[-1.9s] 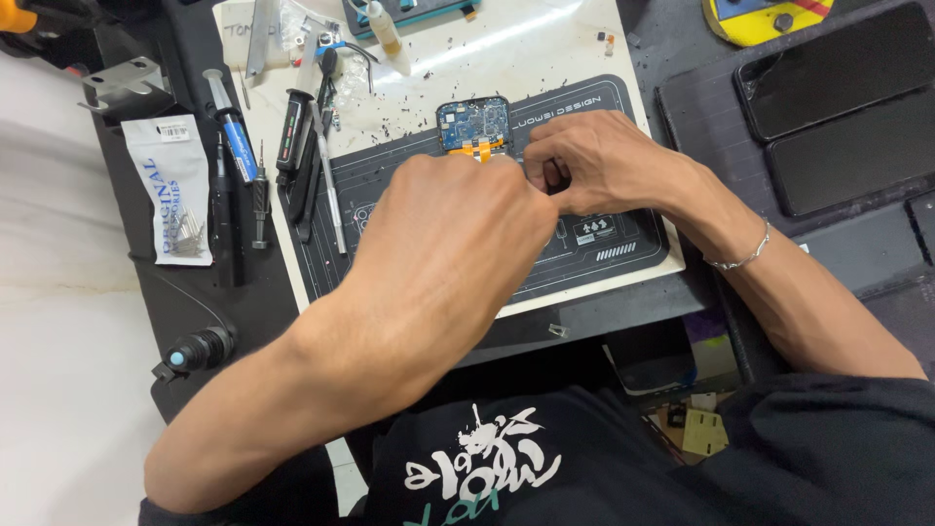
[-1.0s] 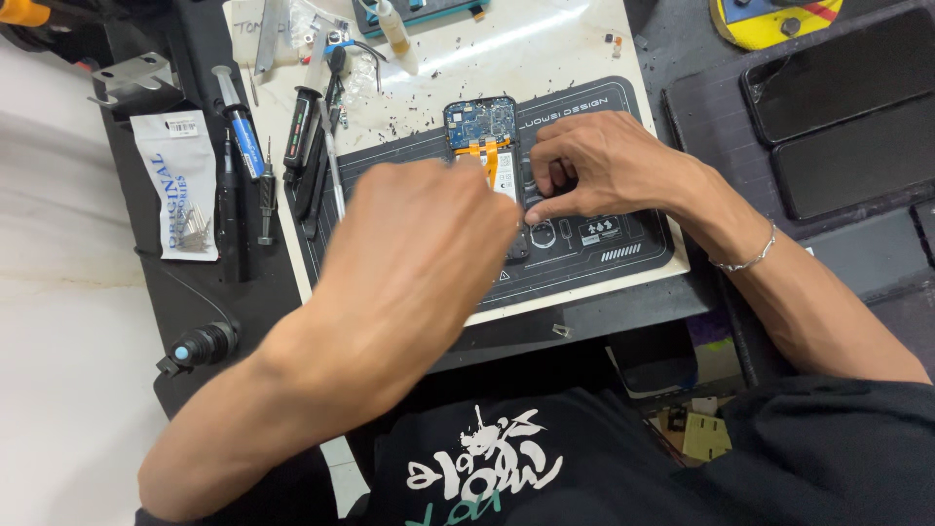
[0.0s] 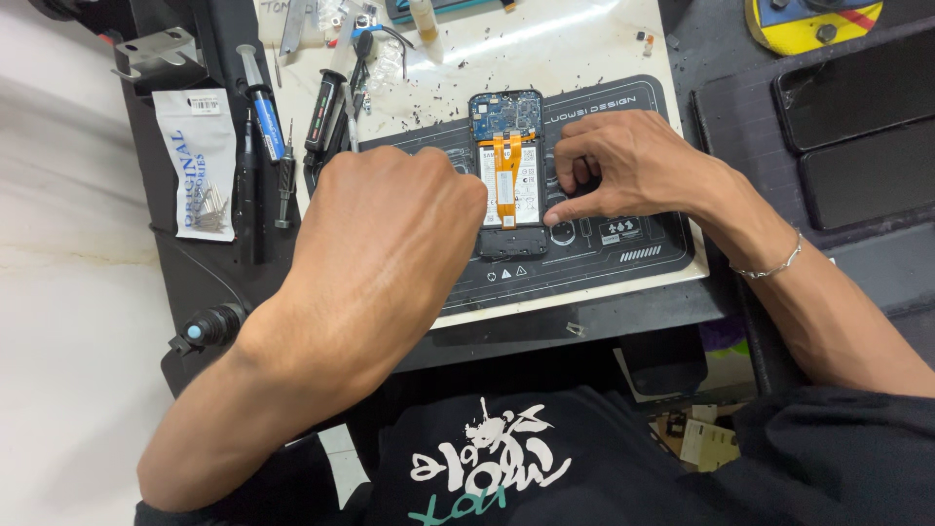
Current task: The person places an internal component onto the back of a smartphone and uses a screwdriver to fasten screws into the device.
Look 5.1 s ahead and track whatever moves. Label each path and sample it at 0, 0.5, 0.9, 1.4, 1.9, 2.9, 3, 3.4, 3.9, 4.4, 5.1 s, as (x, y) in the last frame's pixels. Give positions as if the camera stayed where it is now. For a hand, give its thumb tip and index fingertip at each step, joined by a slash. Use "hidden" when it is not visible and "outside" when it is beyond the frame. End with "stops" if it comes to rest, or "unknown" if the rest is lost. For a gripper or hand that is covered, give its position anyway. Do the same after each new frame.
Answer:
left hand: (429, 233)/(411, 254) (448, 245)/(444, 234) (466, 247)/(459, 236) (433, 269)/(430, 266) (434, 279)/(435, 270) (449, 285)/(451, 274) (440, 287)/(443, 276) (436, 298)/(442, 285) (448, 298)/(452, 285) (465, 284)/(468, 275) (422, 252)/(408, 265)
right hand: (553, 221)/(581, 187) (553, 222)/(583, 185) (553, 222)/(582, 187) (554, 221)/(582, 187) (554, 220)/(583, 186) (554, 222)/(583, 188) (555, 221)/(583, 187) (555, 221)/(583, 187) (554, 222)/(583, 188) (556, 222)/(583, 188) (551, 243)/(588, 194)

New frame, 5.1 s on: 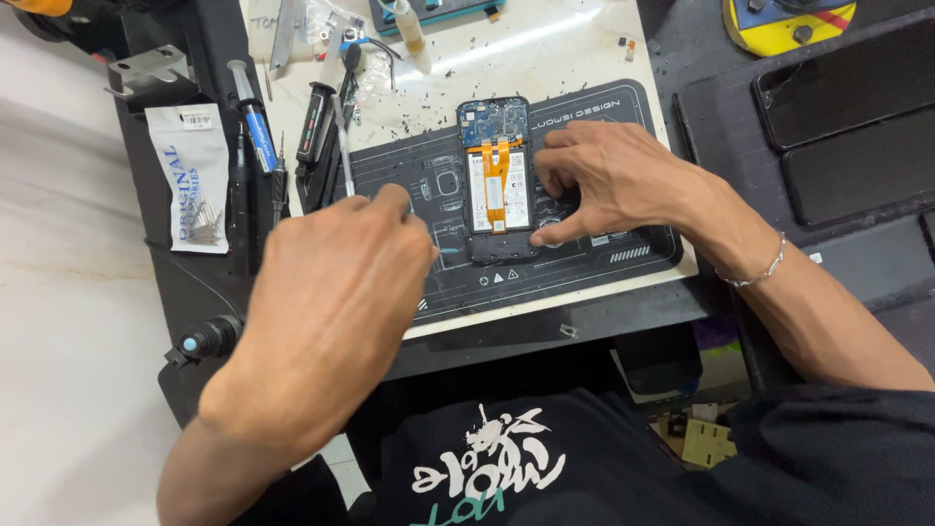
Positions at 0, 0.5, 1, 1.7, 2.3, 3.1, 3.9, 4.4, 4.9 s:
thin screwdriver with blue band: (438, 250) (393, 205) (398, 212) (412, 212) hidden hidden hidden hidden hidden
left hand: (407, 262)/(394, 274) (364, 217)/(338, 236) (386, 234)/(376, 242) (409, 235)/(389, 251) (472, 207)/(464, 154) (482, 185)/(486, 142) (468, 183)/(487, 134) (466, 182)/(490, 134) (467, 186)/(479, 131)
right hand: (540, 247)/(576, 198) (540, 245)/(576, 197) (542, 248)/(574, 197) (540, 248)/(572, 201) (532, 204)/(530, 140) (522, 204)/(511, 134) (523, 200)/(511, 134) (526, 200)/(515, 132) (530, 200)/(521, 124)

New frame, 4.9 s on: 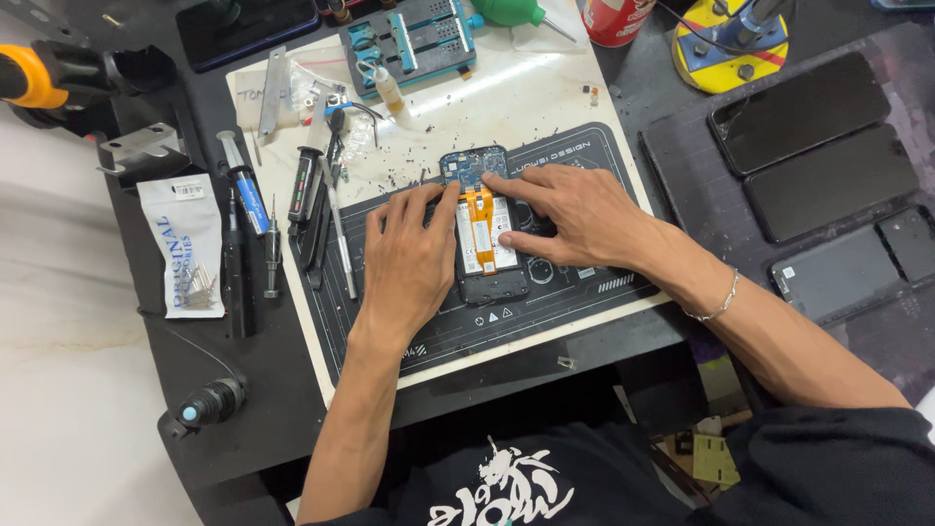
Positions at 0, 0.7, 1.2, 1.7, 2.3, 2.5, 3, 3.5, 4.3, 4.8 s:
black plastic motherboard cover: (909, 243) (909, 243) (909, 243) (909, 243) (909, 243) outside outside outside (785, 192) (637, 165)
left hand: (448, 235)/(454, 185) (459, 217)/(456, 180) (510, 191)/(499, 214) (727, 157)/(697, 170) (828, 220)/(857, 197) (839, 225)/(873, 202) (867, 234)/(903, 211) (899, 239)/(933, 219) (705, 198)/(742, 140) (585, 187)/(600, 134)
right hand: (508, 242)/(493, 174) (522, 215)/(512, 170) (609, 190)/(616, 185) (862, 219)/(889, 205) (908, 235)/outside (902, 235)/outside (924, 249)/outside outside (753, 211)/(800, 172) (639, 198)/(662, 141)

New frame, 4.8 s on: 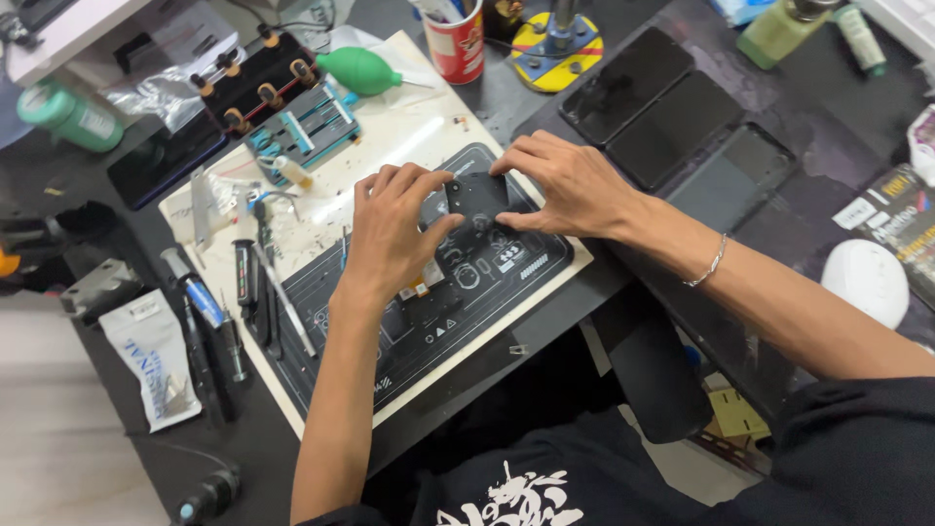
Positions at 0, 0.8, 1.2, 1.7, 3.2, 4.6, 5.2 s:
black plastic motherboard cover: (476, 196) (414, 204) (411, 209) (397, 216) (376, 206) (404, 221) (404, 223)
left hand: (457, 225)/(450, 182) (398, 220)/(390, 193) (399, 222)/(391, 204) (370, 215)/(369, 210) (347, 213)/(345, 209) (379, 225)/(379, 220) (392, 245)/(377, 227)
right hand: (504, 220)/(502, 171) (455, 216)/(430, 176) (455, 220)/(426, 181) (441, 219)/(410, 172) (435, 227)/(415, 187) (442, 219)/(423, 195) (443, 218)/(426, 196)

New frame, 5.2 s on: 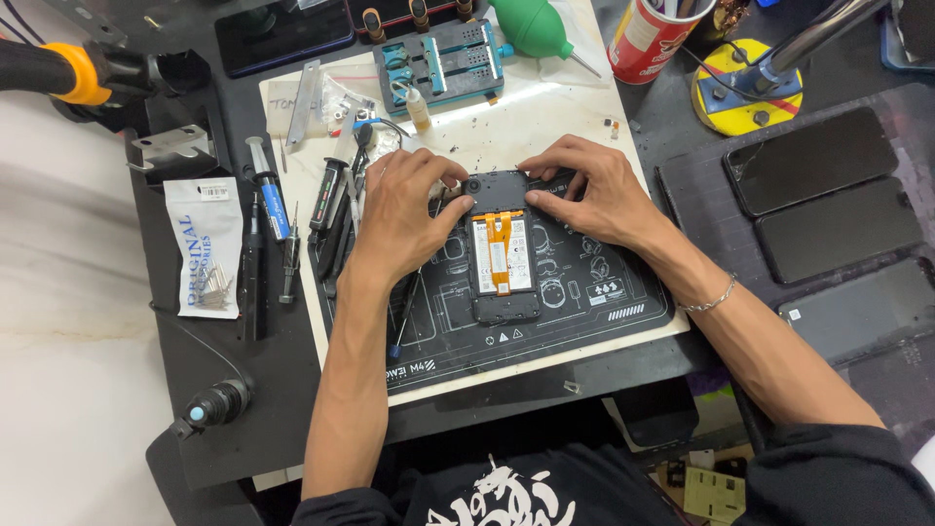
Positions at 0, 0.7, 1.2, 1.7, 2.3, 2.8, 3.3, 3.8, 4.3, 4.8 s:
right hand: (530, 197)/(523, 166) (527, 207)/(520, 165) (529, 202)/(521, 166) (529, 196)/(521, 165) (527, 194)/(520, 169) (526, 194)/(522, 166) (520, 209)/(525, 169) (520, 210)/(524, 171) (544, 190)/(533, 152) (549, 183)/(539, 155)

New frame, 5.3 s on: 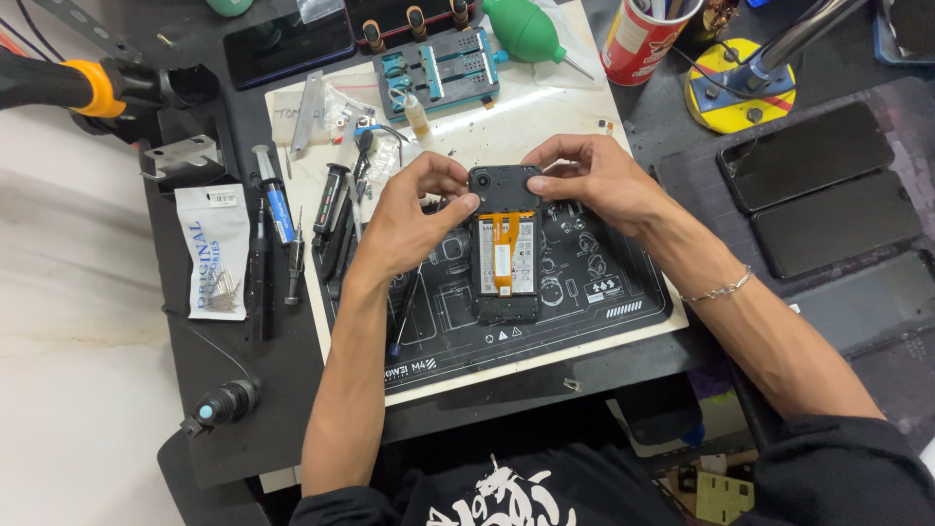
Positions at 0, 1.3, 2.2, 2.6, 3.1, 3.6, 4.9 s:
left hand: (476, 205)/(465, 181) (468, 181)/(471, 184) (480, 207)/(471, 212) (480, 208)/(468, 211) (478, 201)/(471, 208) (473, 198)/(469, 205) (481, 219)/(473, 211)
right hand: (535, 187)/(528, 172) (530, 196)/(515, 183) (527, 199)/(510, 187) (528, 199)/(513, 188) (528, 199)/(510, 184) (528, 200)/(512, 190) (514, 203)/(507, 192)

